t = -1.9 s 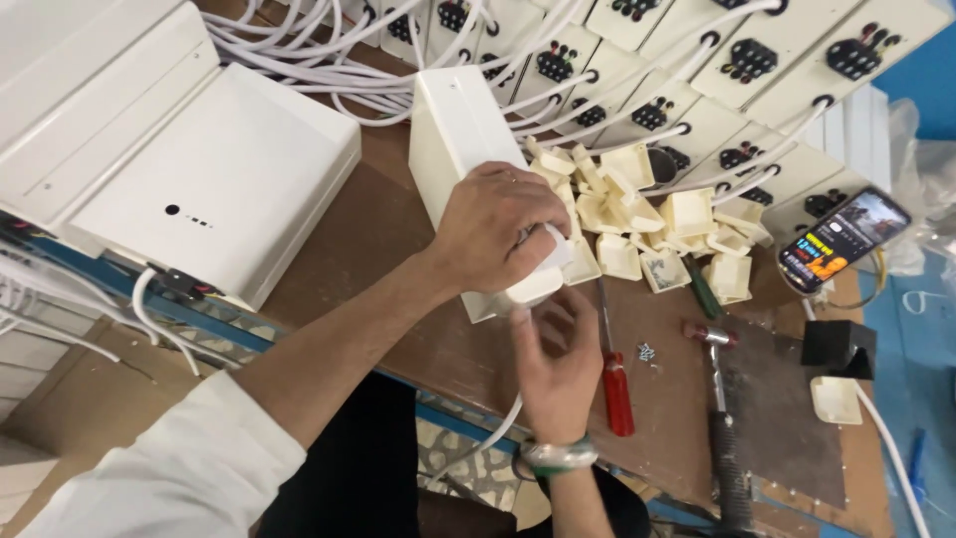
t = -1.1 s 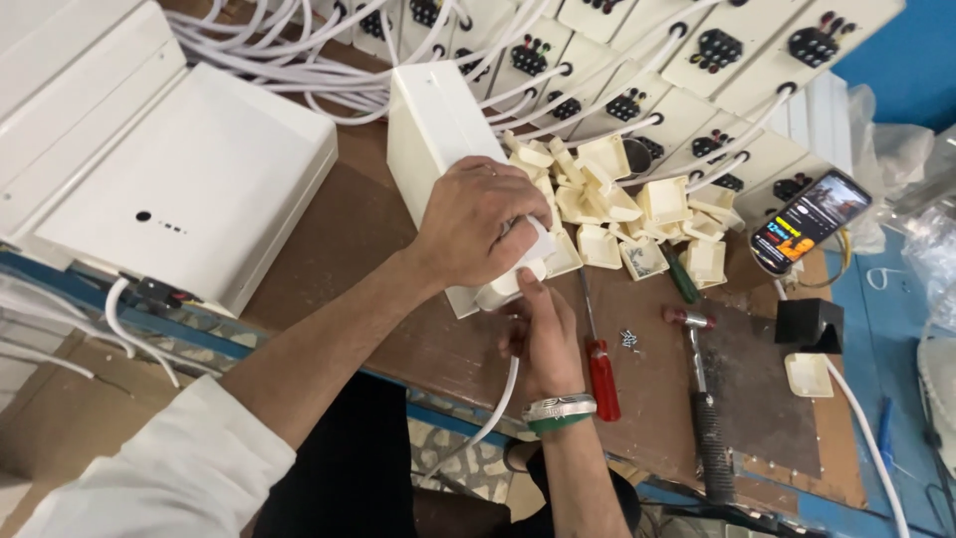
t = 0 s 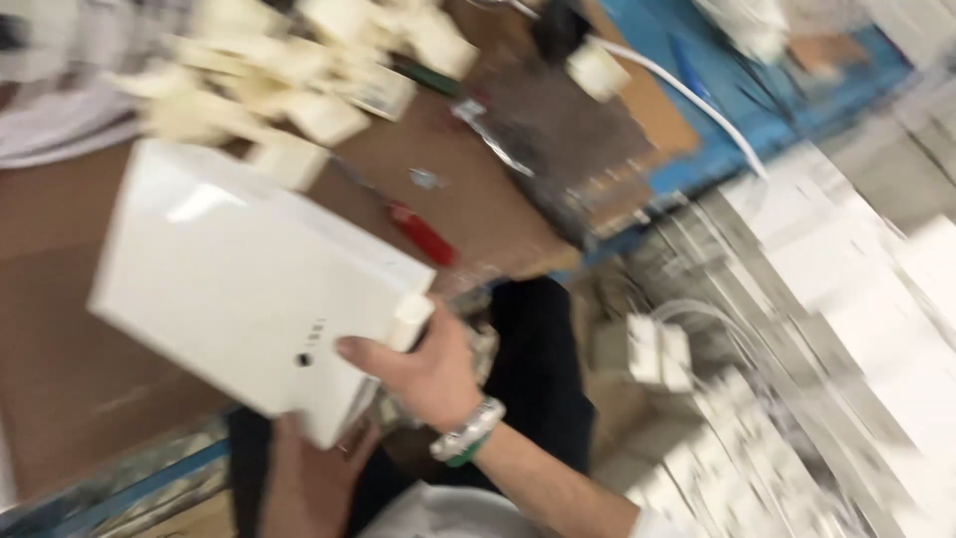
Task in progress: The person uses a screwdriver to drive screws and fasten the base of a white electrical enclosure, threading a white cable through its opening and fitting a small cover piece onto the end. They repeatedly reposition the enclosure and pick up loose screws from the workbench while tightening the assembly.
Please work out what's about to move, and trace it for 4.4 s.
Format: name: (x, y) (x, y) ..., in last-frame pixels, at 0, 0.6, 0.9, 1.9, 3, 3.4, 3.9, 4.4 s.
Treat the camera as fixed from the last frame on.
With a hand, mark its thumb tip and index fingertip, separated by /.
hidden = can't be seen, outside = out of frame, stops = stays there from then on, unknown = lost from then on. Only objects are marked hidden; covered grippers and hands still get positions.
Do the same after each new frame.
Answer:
white electrical enclosure with cable: (261, 284) (360, 250) (680, 322) (746, 457) (747, 446) (761, 437) hidden hidden
left hand: (291, 409)/(310, 384) (377, 408)/(367, 346) (698, 425)/(668, 284) outside (581, 434)/(574, 416) (592, 446)/(583, 426) (581, 488)/(578, 468) (357, 484)/(352, 465)
right hand: (349, 345)/(377, 306) (473, 449)/(461, 380) (543, 498)/(559, 410) (791, 510)/(773, 496) outside outside (752, 406)/(738, 406) (378, 358)/(381, 349)

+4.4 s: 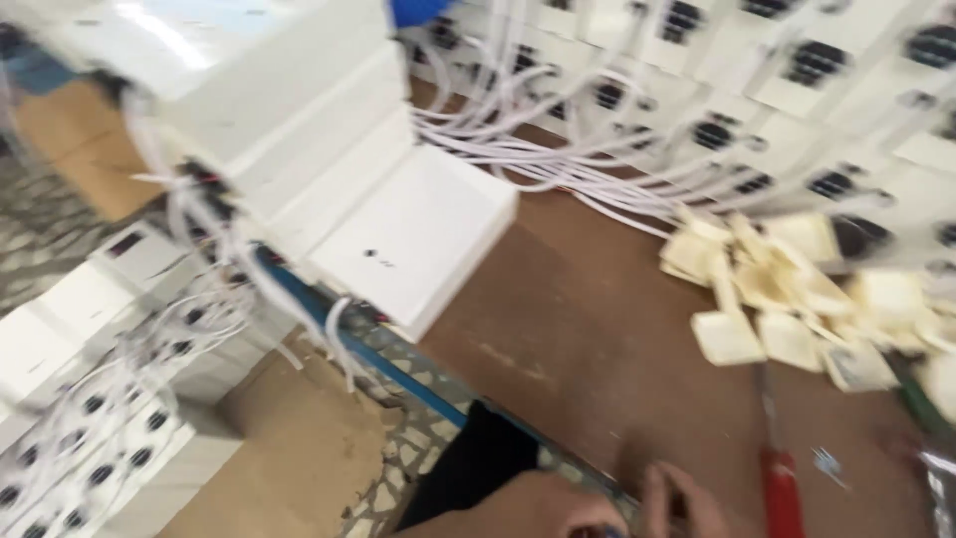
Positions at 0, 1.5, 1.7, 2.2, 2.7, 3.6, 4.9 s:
white electrical enclosure with cable: (415, 236) (492, 270) (566, 276) (696, 271) (687, 267) (673, 256) (686, 288)
left hand: (595, 533)/(601, 515) (369, 393)/(370, 382) (310, 402)/(307, 394) (445, 406)/(460, 393) outside (605, 507)/(605, 507) (628, 523)/(623, 537)
right hand: (650, 458)/(656, 453) (544, 310)/(533, 314) (631, 317)/(624, 321) (693, 347)/(792, 304) (758, 475)/(800, 406) (631, 392)/(732, 368) (774, 408)/(793, 402)

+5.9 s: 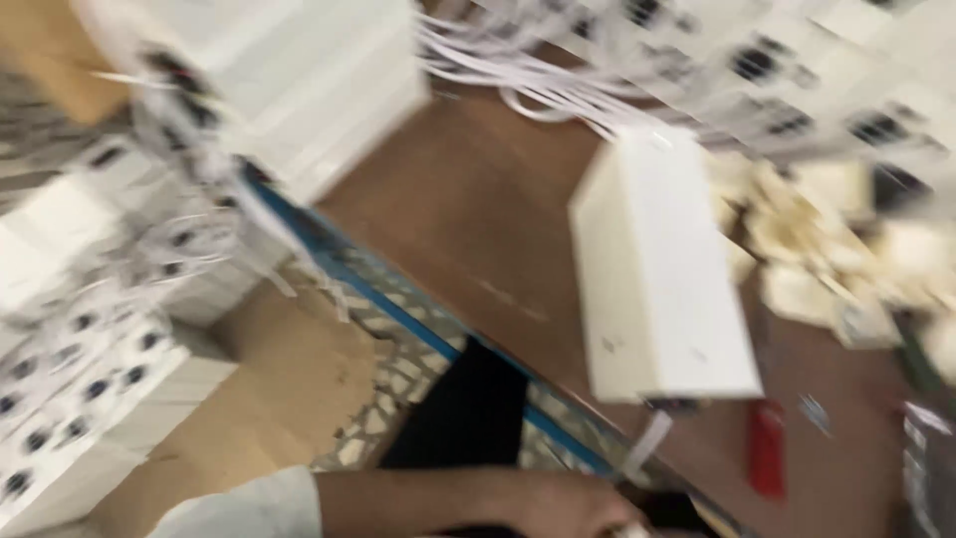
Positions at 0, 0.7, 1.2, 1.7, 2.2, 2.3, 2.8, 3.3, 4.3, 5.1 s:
small cream plastic cover: (735, 385) (657, 527) outside (613, 503) (651, 479) (673, 490) (651, 474) (616, 481) (572, 398) (604, 469)
red-handled screwdriver: (763, 418) (763, 418) (763, 418) (763, 418) (763, 418) (763, 418) (763, 418) (736, 451) outside outside
left hand: outside (636, 506)/(671, 537) (620, 522)/(653, 532) (626, 483)/(626, 488) (648, 494)/(652, 480) (665, 507)/(674, 487) (649, 487)/(645, 484) (620, 459)/(625, 469) (568, 357)/(579, 373) (579, 374)/(640, 411)
right hand: (653, 515)/(653, 504) (810, 442)/(819, 437) (819, 432)/(837, 443) (795, 425)/(814, 434) (719, 499)/(711, 479) (678, 512)/(663, 489) (707, 484)/(727, 477) (726, 479)/(730, 466) outside outside

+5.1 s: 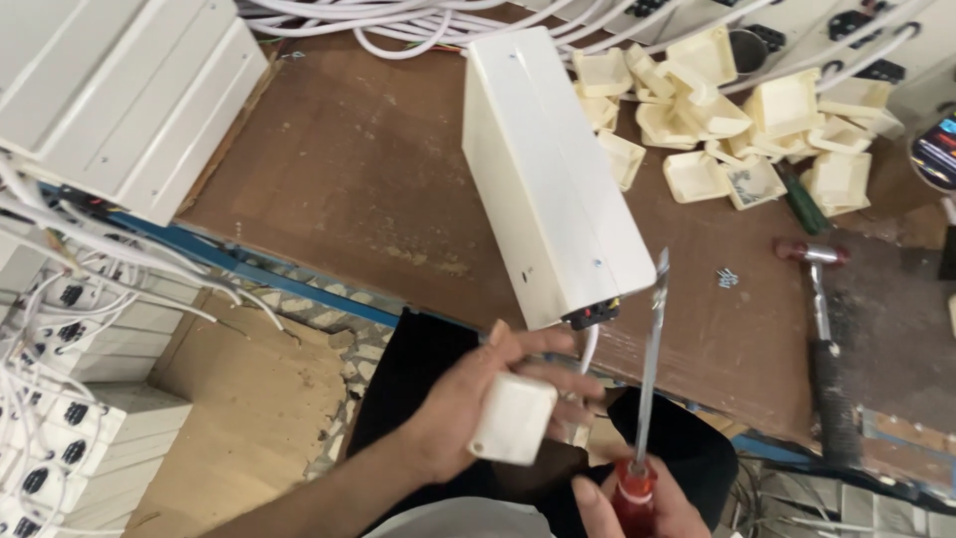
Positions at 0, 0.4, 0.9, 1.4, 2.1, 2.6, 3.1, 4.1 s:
small cream plastic cover: (512, 418) (556, 484) (579, 458) (575, 468) (568, 379) (594, 388) (597, 324) (606, 320)
red-handled screwdriver: (636, 478) (619, 487) (621, 483) (628, 486) outside outside (689, 508) (707, 494)
left hand: (502, 323)/(572, 344) (589, 435)/(609, 386) (582, 427)/(585, 449) (584, 455)/(602, 462) (559, 364)/(585, 373) (595, 383)/(600, 371) (602, 333)/(600, 329) (596, 333)/(597, 324)
right hand: (581, 484)/(600, 459) (571, 501)/(594, 445) (584, 485)/(615, 447) (586, 495)/(623, 453) outside outside (681, 523)/(710, 496) (710, 514)/(711, 491)

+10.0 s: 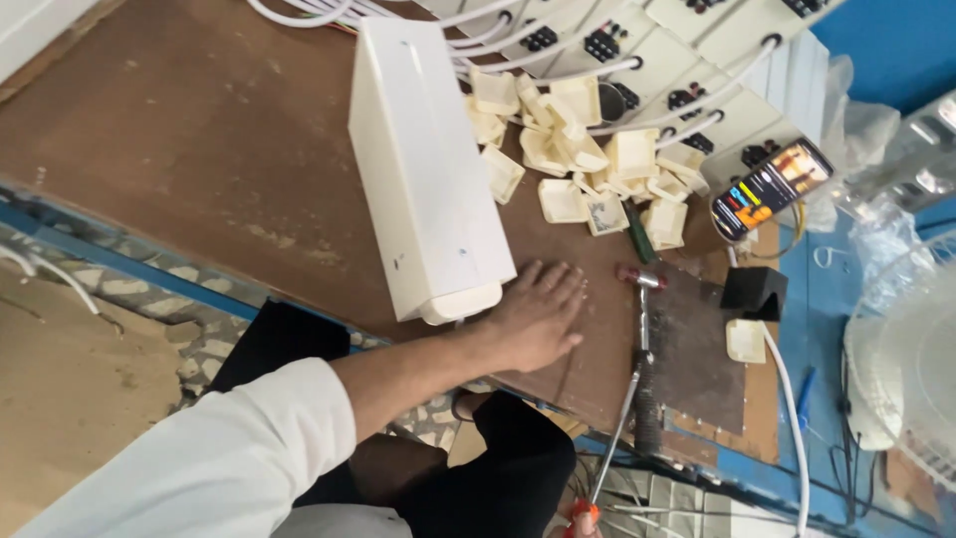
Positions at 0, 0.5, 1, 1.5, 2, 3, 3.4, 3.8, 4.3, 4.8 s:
bunch of small screws: hidden (572, 287) (582, 313) (587, 316) (586, 315) (582, 312) (581, 323) (581, 318) (574, 313) (575, 308)
left hand: (577, 336)/(580, 282) (602, 386)/(605, 323) (567, 396)/(565, 319) (577, 372)/(568, 294) (576, 409)/(584, 340) (575, 387)/(576, 305) (546, 401)/(542, 311) (556, 404)/(562, 312) (567, 422)/(572, 332) (549, 430)/(557, 358)

